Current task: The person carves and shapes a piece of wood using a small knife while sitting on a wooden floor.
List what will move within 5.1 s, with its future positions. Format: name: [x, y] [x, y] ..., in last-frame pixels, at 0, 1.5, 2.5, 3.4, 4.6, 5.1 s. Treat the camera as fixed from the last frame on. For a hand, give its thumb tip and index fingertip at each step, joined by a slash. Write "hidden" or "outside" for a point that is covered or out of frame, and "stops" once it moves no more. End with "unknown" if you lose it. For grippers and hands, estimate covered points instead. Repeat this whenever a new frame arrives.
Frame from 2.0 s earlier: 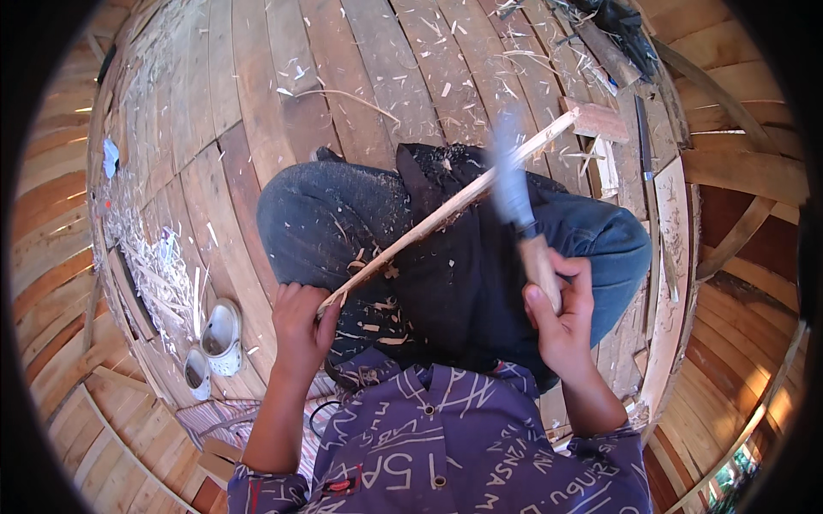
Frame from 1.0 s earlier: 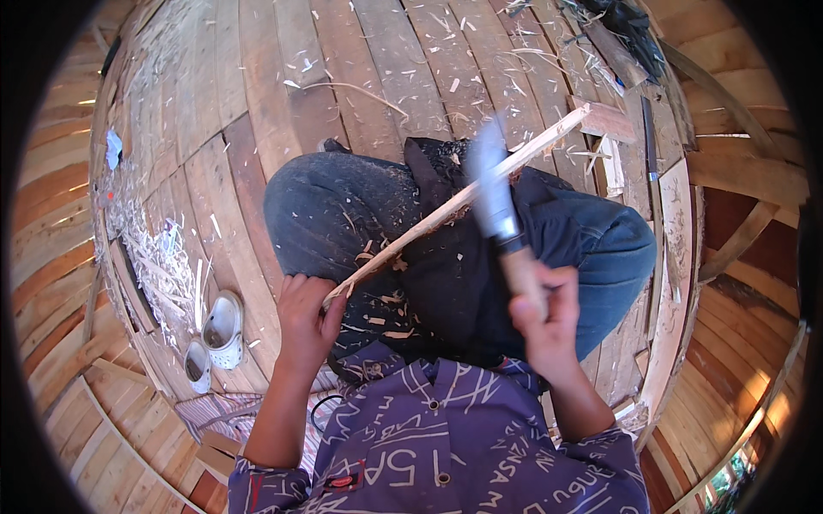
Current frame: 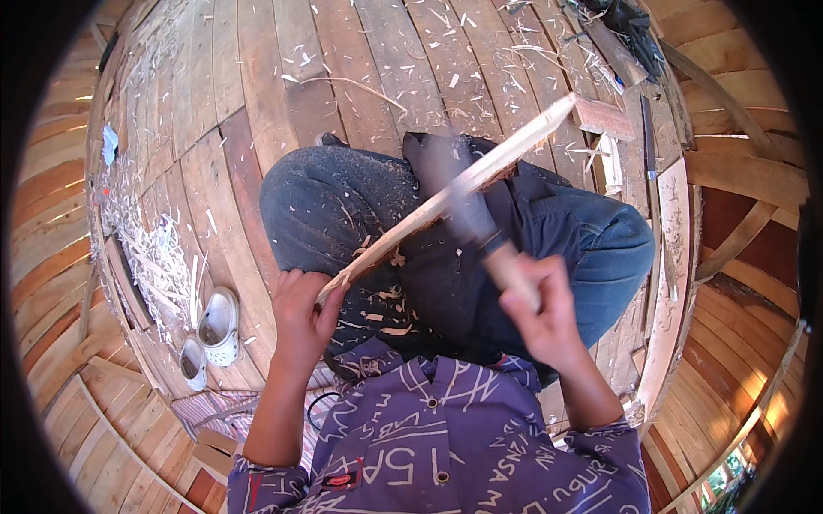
curved knife with wooden handle: [478, 229] [454, 249] [465, 212] [466, 185] [438, 212] [432, 212]
long tapered piece of wood: [447, 197] [452, 199] [444, 206] [389, 169] [426, 184] [421, 185]
left hand: [344, 289]/[330, 291] [344, 288]/[331, 288] [346, 284]/[332, 282] [308, 266]/[313, 257] [336, 274]/[328, 279] [335, 274]/[329, 277]
right hand: [501, 302]/[515, 276] [488, 322]/[497, 299] [501, 268]/[506, 238] [476, 243]/[474, 218] [481, 232]/[478, 225] [484, 223]/[479, 211]

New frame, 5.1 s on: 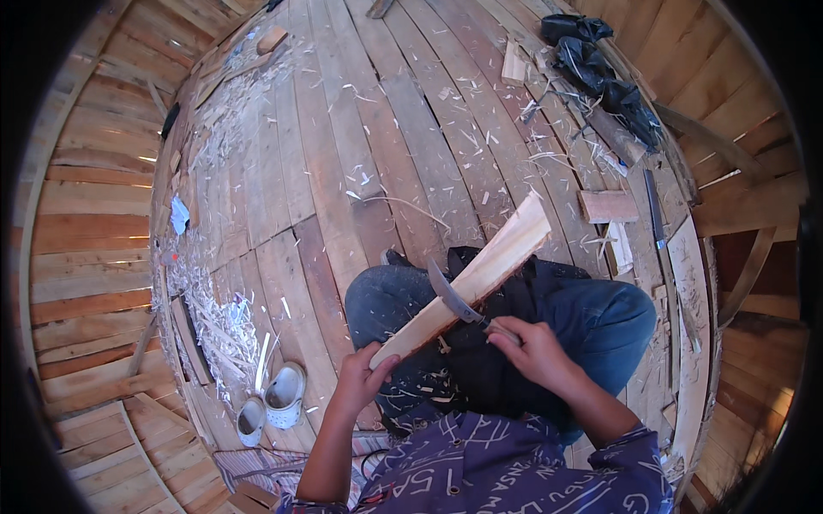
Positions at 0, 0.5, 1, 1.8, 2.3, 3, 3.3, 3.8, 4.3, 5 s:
curved knife with wooden handle: [468, 312] [470, 313] [493, 298] [502, 288] [476, 313] [512, 285] [503, 284] [477, 320] [470, 321] [468, 326]
right hand: [505, 319]/[503, 309] [501, 333]/[501, 315] [505, 337]/[501, 322] [513, 328]/[500, 327] [503, 341]/[497, 332] [522, 321]/[519, 309] [520, 319]/[514, 307] [510, 337]/[507, 326] [507, 332]/[504, 321] [505, 340]/[502, 331]

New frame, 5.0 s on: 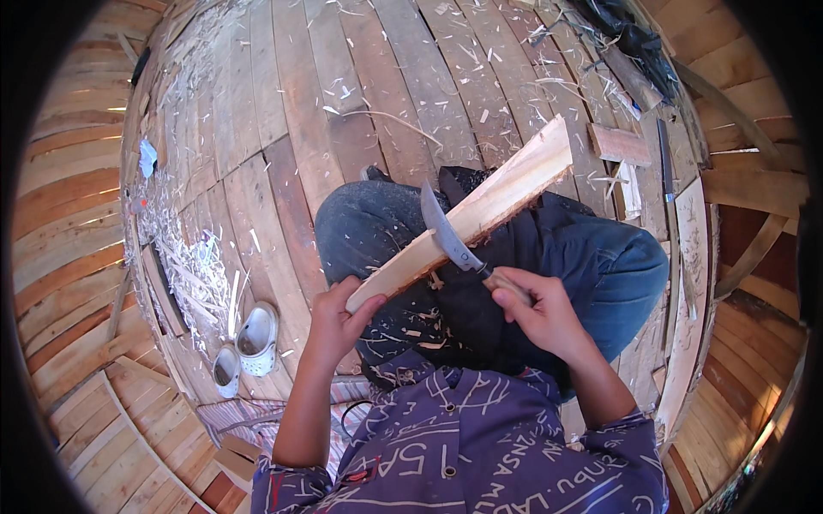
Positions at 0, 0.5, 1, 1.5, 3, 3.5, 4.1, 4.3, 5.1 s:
curved knife with wooden handle: [465, 257] [471, 255] [468, 257] [500, 236] [489, 256] [562, 234] [484, 272] [493, 265] [476, 276]
long tapered piece of wood: [460, 224] [464, 227] [466, 226] [461, 225] [483, 221] [489, 217] [484, 218] stops
right hand: [509, 277]/[505, 265] [512, 276]/[504, 261] [503, 284]/[493, 270] [524, 266]/[504, 267] [513, 302]/[511, 277] [532, 310]/[535, 283] [529, 299]/[524, 278] [530, 292]/[526, 275] [522, 296]/[517, 276]

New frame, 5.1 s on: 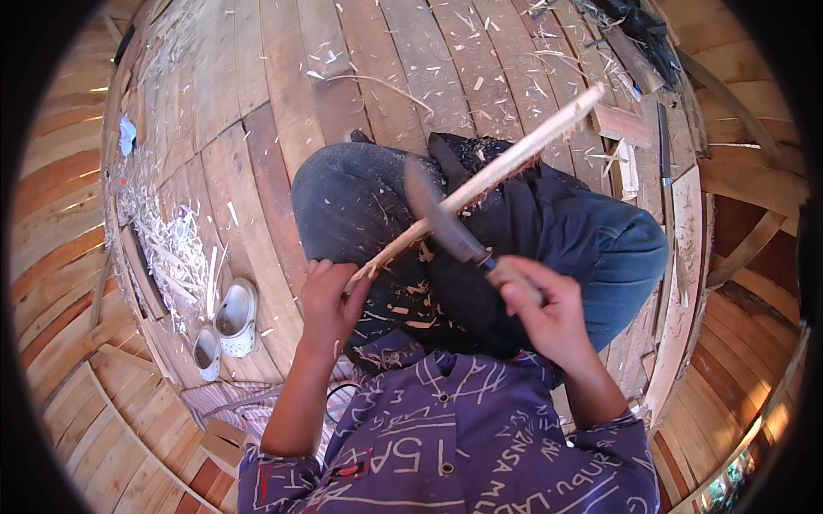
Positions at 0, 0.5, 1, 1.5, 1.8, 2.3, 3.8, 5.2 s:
curved knife with wooden handle: [468, 248] [470, 249] [462, 256] [579, 185] [591, 163] [511, 181] [555, 167] [493, 211]
long tapered piece of wood: [473, 188] [476, 188] [474, 186] [463, 186] [461, 180] [461, 186] [457, 194] [455, 193]
left hand: [367, 276]/[358, 275] [369, 276]/[357, 275] [371, 275]/[357, 272] [369, 273]/[356, 271] [367, 273]/[357, 269] [364, 275]/[351, 273] [363, 278]/[347, 274] [357, 276]/[341, 275]
right hand: [519, 271]/[512, 250] [517, 274]/[512, 249] [525, 267]/[511, 257] [584, 236]/[576, 214] [595, 208]/[583, 188] [533, 222]/[527, 204] [548, 222]/[537, 207] [541, 222]/[534, 206]

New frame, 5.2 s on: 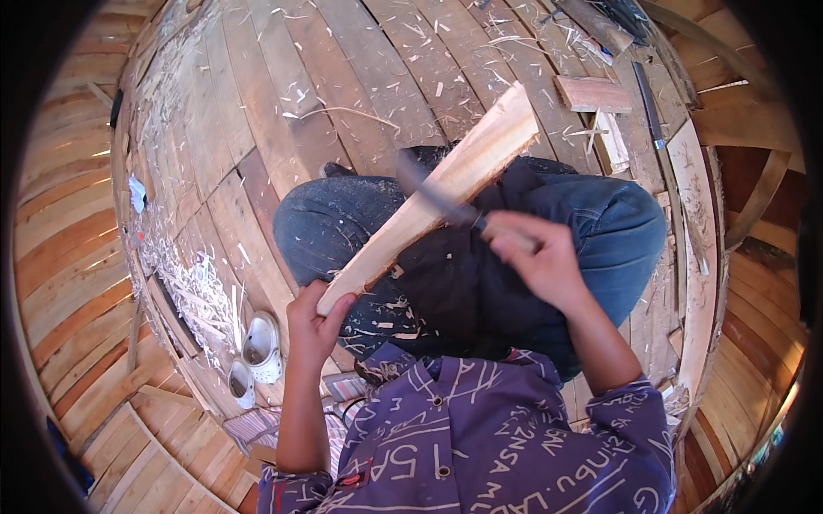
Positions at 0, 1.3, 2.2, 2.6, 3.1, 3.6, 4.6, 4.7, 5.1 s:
curved knife with wooden handle: [463, 216] [459, 189] [488, 153] [448, 189] [493, 134] [487, 134] [491, 141] [490, 143] [487, 148]
long tapered piece of wood: [432, 203] [433, 198] [412, 201] [408, 208] [418, 201] [421, 194] [426, 207] [422, 205] [417, 198]
right hand: [513, 218]/[506, 202] [491, 223]/[501, 200] [506, 209]/[514, 185] [498, 213]/[499, 181] [510, 186]/[518, 168] [505, 188]/[516, 168] [506, 192]/[518, 178] stops

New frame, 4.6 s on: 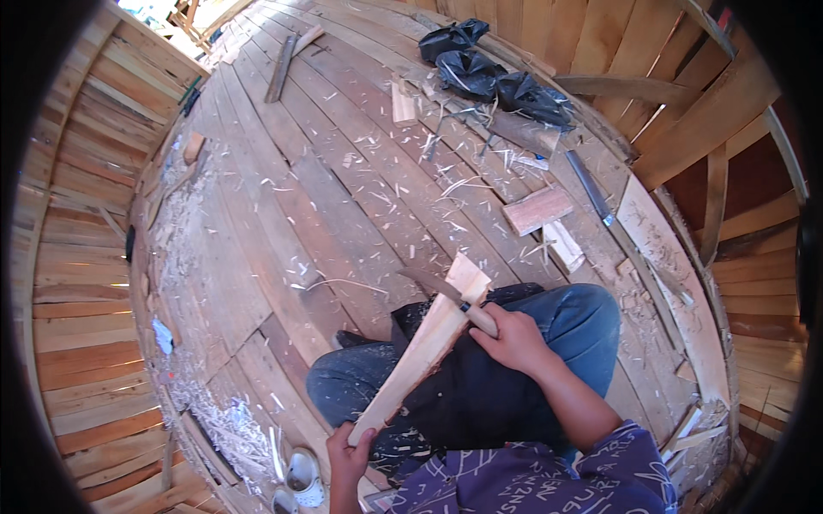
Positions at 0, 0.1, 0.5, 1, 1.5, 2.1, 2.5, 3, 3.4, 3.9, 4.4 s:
curved knife with wooden handle: [454, 296] [453, 298] [452, 303] [496, 300] [514, 285] [501, 313] [489, 322] [467, 340] [454, 360] [442, 391] [452, 363]
long tapered piece of wood: [420, 353] [417, 352] [411, 349] [427, 353] [434, 359] [445, 359] [433, 357] stops
left hand: [371, 431]/[365, 435] [369, 431]/[363, 435] [366, 428]/[362, 430] [380, 430]/[372, 433] [391, 434]/[379, 436] [393, 435]/[382, 439] [388, 433]/[377, 434] stops
right hand: [474, 333]/[482, 317] [473, 333]/[481, 317] [475, 335]/[481, 319] [509, 334]/[519, 315] [514, 324]/[524, 301] [507, 361]/[510, 332] [507, 366]/[510, 335] [495, 366]/[495, 346] [494, 370]/[490, 346] [486, 382]/[480, 360] [489, 376]/[489, 355]

